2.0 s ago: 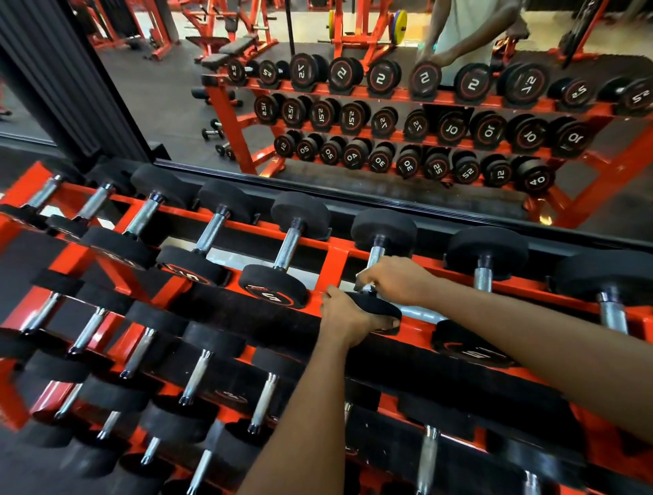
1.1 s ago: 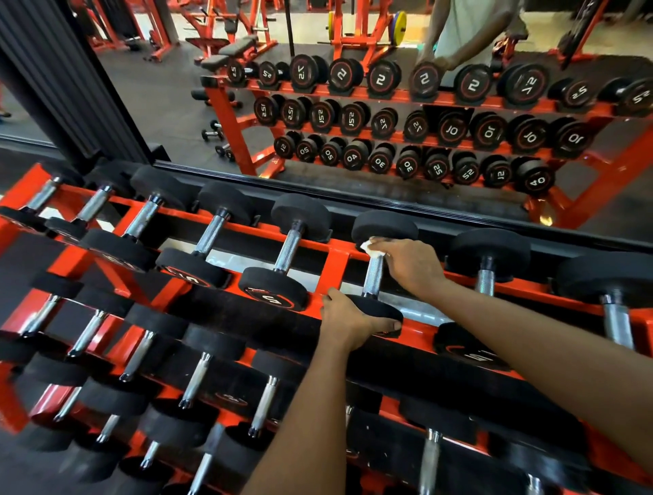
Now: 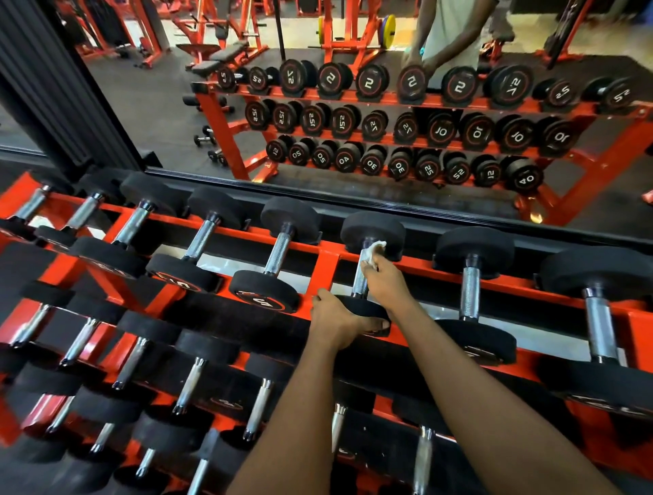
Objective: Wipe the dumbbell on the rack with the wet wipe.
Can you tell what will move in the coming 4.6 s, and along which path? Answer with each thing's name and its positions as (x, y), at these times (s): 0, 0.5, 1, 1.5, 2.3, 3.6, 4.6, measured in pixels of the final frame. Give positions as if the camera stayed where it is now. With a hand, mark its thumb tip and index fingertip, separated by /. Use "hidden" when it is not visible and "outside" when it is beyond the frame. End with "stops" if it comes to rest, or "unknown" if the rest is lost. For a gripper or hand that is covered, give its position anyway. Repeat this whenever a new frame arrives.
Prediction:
white wet wipe: (372, 253) (370, 257) (373, 255) (365, 253) (367, 272) hidden (528, 340)
left hand: (389, 325)/(331, 295) (390, 325)/(329, 296) (389, 324)/(333, 295) (387, 322)/(331, 294) (384, 324)/(332, 294) (387, 321)/(335, 297) (513, 358)/(433, 310)
right hand: (365, 262)/(369, 252) (348, 267)/(355, 262) (355, 256)/(356, 261) (365, 238)/(357, 244) (357, 269)/(358, 274) (355, 269)/(356, 291) (536, 344)/(551, 348)

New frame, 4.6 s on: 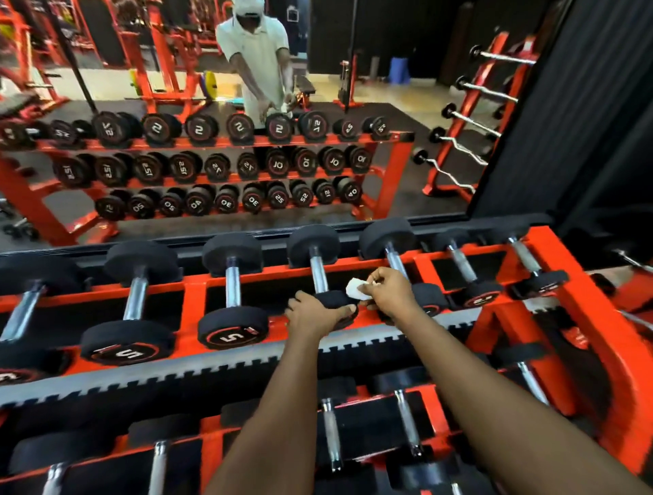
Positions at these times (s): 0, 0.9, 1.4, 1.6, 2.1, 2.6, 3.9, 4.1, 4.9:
white wet wipe: (357, 289) (330, 289) (333, 286) (334, 284) (326, 274) (319, 264) hidden hidden (315, 259)
left hand: (353, 305)/(297, 297) (372, 298)/(312, 302) (365, 303)/(310, 301) (363, 303)/(306, 300) (360, 302)/(303, 302) (362, 301)/(307, 302) stops
right hand: (363, 290)/(369, 288) (330, 290)/(331, 295) (332, 289)/(332, 292) (343, 280)/(339, 287) (338, 290)/(318, 299) (333, 285)/(324, 296) (328, 278)/(312, 281) (323, 269)/(314, 275) (330, 274)/(308, 274)

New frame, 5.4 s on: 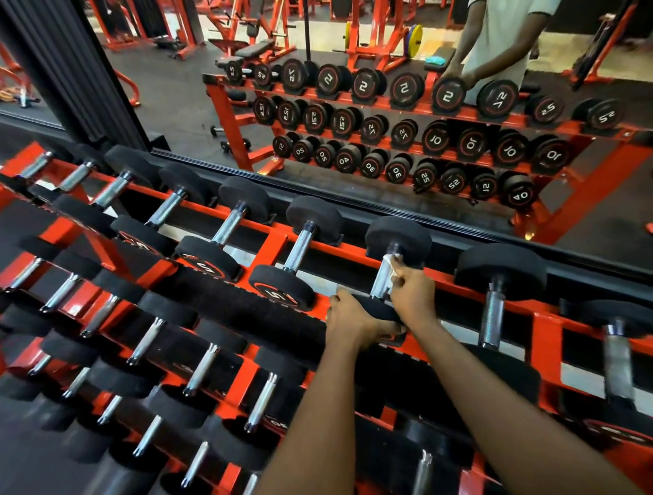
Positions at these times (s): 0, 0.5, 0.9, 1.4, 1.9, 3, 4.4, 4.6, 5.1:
white wet wipe: (389, 268) (389, 280) (375, 289) (388, 293) (462, 315) (489, 333) hidden (486, 315) (496, 295)
left hand: (405, 329)/(353, 298) (407, 328)/(350, 293) (406, 326)/(348, 293) (407, 327)/(348, 295) (408, 322)/(354, 282) (531, 399)/(478, 361) (556, 402)/(467, 346) (556, 402)/(463, 345) (556, 399)/(458, 341)
right hand: (402, 280)/(393, 264) (385, 271)/(379, 276) (376, 286)/(367, 292) (376, 293)/(384, 292) (470, 320)/(464, 301) (495, 333)/(490, 334) (491, 320)/(477, 323) (491, 311)/(479, 312) (505, 320)/(482, 310)

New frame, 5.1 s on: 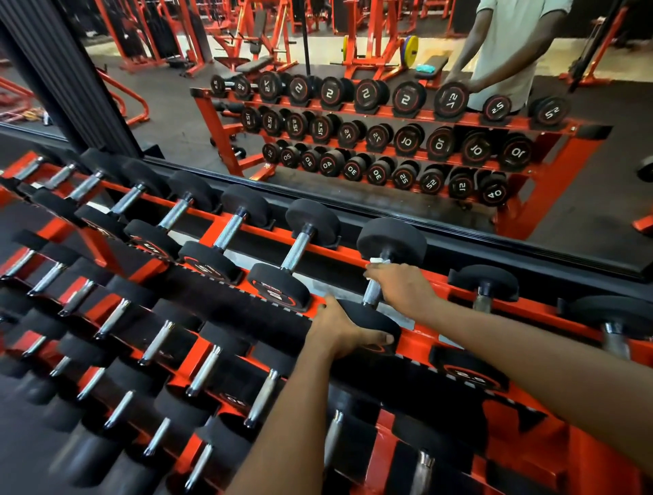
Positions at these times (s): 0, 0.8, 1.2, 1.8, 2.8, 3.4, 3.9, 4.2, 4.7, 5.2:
white wet wipe: (377, 262) (391, 261) hidden hidden (387, 286) (383, 297) (385, 301) (357, 247) (361, 262) (366, 276)
right hand: (384, 283)/(367, 276) (376, 268)/(374, 269) (378, 260)/(374, 266) (376, 255)/(372, 260) (391, 268)/(386, 271) (382, 301)/(379, 306) (388, 311)/(380, 316) (371, 249)/(356, 245) (376, 294)/(369, 296) (382, 274)/(370, 279)

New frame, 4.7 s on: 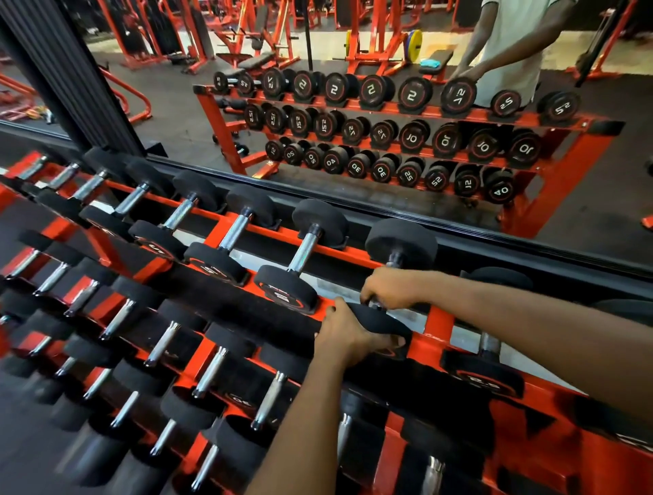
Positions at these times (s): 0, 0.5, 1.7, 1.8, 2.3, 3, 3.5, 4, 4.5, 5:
white wet wipe: (372, 264) (377, 278) (491, 339) (522, 361) (522, 341) (489, 334) (489, 333) (489, 318) (515, 314) (495, 301)
left hand: (404, 341)/(353, 308) (406, 340)/(355, 308) (400, 336)/(370, 301) (435, 344)/(409, 312) (548, 392)/(465, 355) (536, 389)/(465, 356) (539, 390)/(467, 359) (540, 391)/(466, 360) (531, 389)/(467, 360) (530, 387)/(464, 358)
right hand: (388, 297)/(380, 299) (394, 276)/(381, 281) (516, 349)/(494, 328) (548, 372)/(522, 348) (537, 351)/(523, 325) (507, 335)/(501, 345) (501, 327)/(491, 330) (504, 313)/(495, 313) (506, 315)/(500, 324) (498, 310)/(499, 301)

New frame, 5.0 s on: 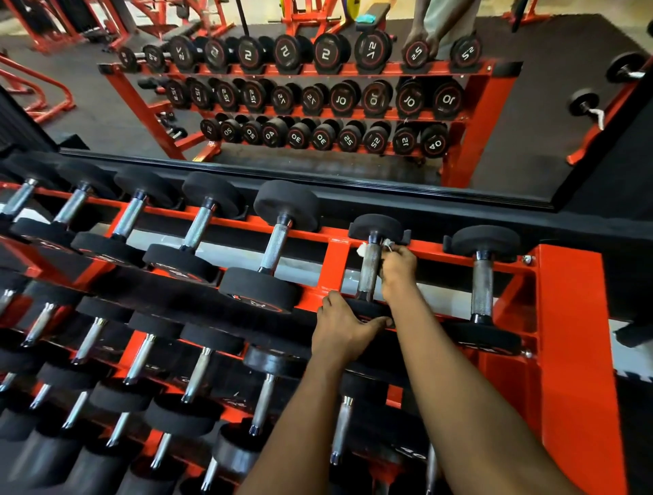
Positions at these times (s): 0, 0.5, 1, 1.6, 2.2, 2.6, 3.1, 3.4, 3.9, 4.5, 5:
white wet wipe: (375, 248) (384, 257) (379, 288) (359, 271) (352, 288) (353, 276) (373, 267) (447, 273) (479, 304) (482, 263) (491, 267)
left hand: (390, 318)/(344, 303) (393, 319)/(344, 303) (392, 319)/(343, 301) (395, 319)/(342, 303) (395, 320)/(343, 301) (394, 319)/(344, 303) (395, 318)/(339, 300) (414, 314)/(374, 280) (523, 350)/(436, 320) (530, 352)/(439, 316) (533, 353)/(444, 320)
right hand: (379, 255)/(378, 247) (379, 265)/(376, 260) (378, 288)/(375, 278) (368, 268)/(354, 274) (361, 277)/(350, 284) (358, 263)/(355, 268) (384, 280)/(367, 274) (466, 284)/(442, 280) (499, 315)/(475, 312) (491, 281)/(496, 274) (501, 278)/(495, 272)

